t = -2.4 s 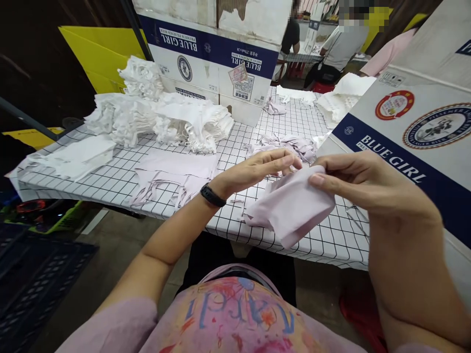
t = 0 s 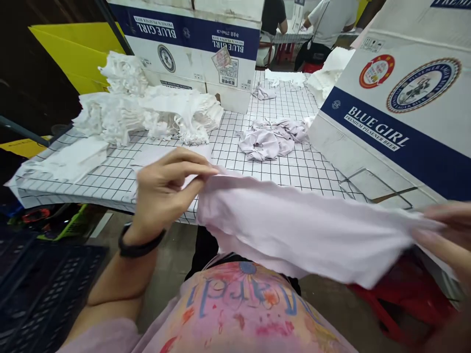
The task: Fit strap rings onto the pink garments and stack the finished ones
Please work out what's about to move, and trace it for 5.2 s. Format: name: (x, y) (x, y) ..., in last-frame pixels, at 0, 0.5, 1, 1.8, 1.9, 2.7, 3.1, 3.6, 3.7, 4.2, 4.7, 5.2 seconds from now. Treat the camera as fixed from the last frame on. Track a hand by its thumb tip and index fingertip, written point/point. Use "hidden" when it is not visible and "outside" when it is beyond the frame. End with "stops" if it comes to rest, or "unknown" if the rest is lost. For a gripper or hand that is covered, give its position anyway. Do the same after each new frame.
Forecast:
pale pink camisole top with straps: (302, 230) (264, 189) (266, 182) (261, 183) (261, 182) (260, 183) (260, 181) (262, 182) stops
left hand: (211, 174)/(221, 171) (226, 166)/(232, 162) (258, 177)/(264, 173) (298, 202)/(306, 190) stops

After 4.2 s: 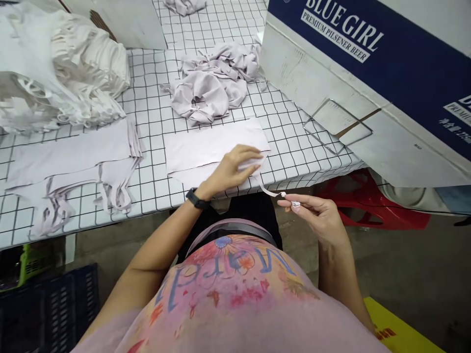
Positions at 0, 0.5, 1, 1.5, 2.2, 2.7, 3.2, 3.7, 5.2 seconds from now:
left hand: (262, 167)/(266, 159) (276, 200)/(276, 201) (281, 194)/(278, 197) (282, 196)/(275, 201) (279, 201)/(271, 205) (265, 189)/(262, 191) (252, 175)/(251, 181) (246, 165)/(245, 172) (240, 149)/(241, 152)
right hand: (290, 205)/(284, 196) (282, 191)/(276, 184) (278, 186)/(276, 175) (278, 188)/(278, 186) (279, 185)/(280, 188) (266, 184)/(270, 182) (255, 178)/(254, 180) (248, 171)/(247, 175) (245, 151)/(245, 159)

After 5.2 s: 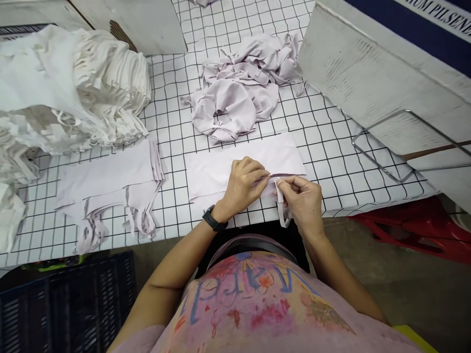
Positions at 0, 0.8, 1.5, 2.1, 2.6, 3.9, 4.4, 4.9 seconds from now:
pale pink camisole top with straps: (245, 168) (246, 169) (246, 170) (245, 170) (245, 170) (250, 177) (242, 186) (240, 192)
left hand: (270, 175)/(270, 177) (271, 176)/(271, 179) (273, 177)/(270, 184) (272, 177)/(269, 186) (272, 176)/(269, 182) (213, 194)/(221, 190) (226, 201)/(229, 190) (226, 200)/(229, 189)
right hand: (277, 180)/(275, 188) (277, 175)/(278, 186) (277, 178)/(279, 188) (276, 180)/(276, 189) (274, 178)/(279, 190) (228, 238)/(226, 226) (242, 272)/(245, 274) (278, 306)/(271, 289)

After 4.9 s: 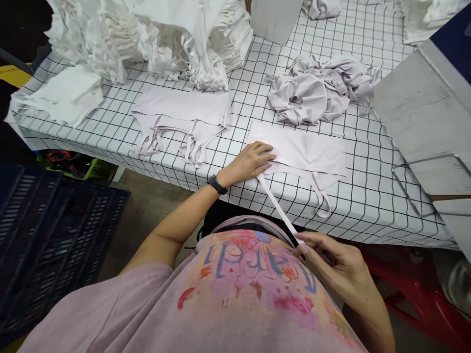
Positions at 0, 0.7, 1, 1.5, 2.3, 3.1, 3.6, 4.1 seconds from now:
left hand: (271, 165)/(275, 159) (271, 165)/(276, 158) (271, 165)/(276, 158) (271, 165)/(276, 158) (299, 181)/(298, 184) (276, 178)/(277, 182) (272, 160)/(272, 160) (275, 155)/(275, 158)
right hand: (301, 248)/(293, 239) (336, 221)/(334, 209) (349, 210)/(346, 203) (367, 194)/(359, 191) (300, 187)/(296, 191) (283, 182)/(279, 186) (287, 165)/(285, 176) (284, 159)/(282, 167)

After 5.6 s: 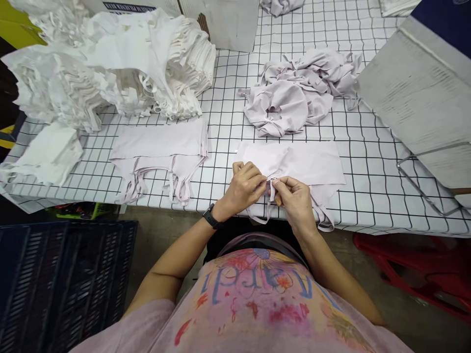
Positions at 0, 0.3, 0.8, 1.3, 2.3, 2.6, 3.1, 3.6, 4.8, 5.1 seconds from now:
left hand: (266, 179)/(265, 184) (267, 180)/(266, 185) (268, 183)/(265, 188) (268, 181)/(265, 188) (268, 182)/(264, 190) (268, 182)/(264, 189) (268, 181)/(264, 189) (268, 182)/(264, 188) (241, 146)/(245, 142) (230, 144)/(236, 145)
right hand: (272, 180)/(273, 189) (272, 180)/(273, 189) (272, 181)/(274, 191) (273, 180)/(274, 191) (272, 183)/(273, 192) (270, 184)/(272, 193) (269, 183)/(274, 193) (266, 184)/(278, 193) (331, 146)/(338, 147) (335, 145)/(341, 146)

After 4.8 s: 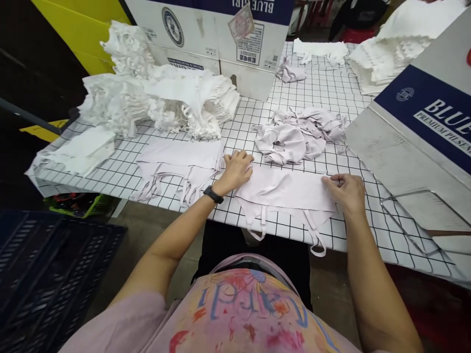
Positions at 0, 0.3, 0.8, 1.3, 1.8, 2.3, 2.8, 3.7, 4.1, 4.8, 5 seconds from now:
pale pink camisole top with straps: (286, 193) (285, 192) (285, 192) (325, 167) (340, 131) (320, 141) (203, 240) (175, 162) (182, 159) stops
left hand: (249, 167)/(253, 165) (240, 164)/(245, 166) (243, 168)/(247, 167) (239, 135)/(242, 132) (233, 87)/(236, 79) (226, 105)/(231, 97) (117, 179)/(116, 176) (143, 145)/(140, 146) (152, 142)/(149, 143) (148, 152)/(150, 142) (145, 151)/(147, 142)
right hand: (324, 178)/(330, 180) (327, 178)/(333, 180) (327, 179)/(330, 174) (415, 155)/(420, 144) outside (454, 101)/(466, 94) (335, 196)/(344, 184) (209, 144)/(217, 149) (215, 142)/(219, 146) (217, 146)/(221, 146) (218, 152)/(220, 148)

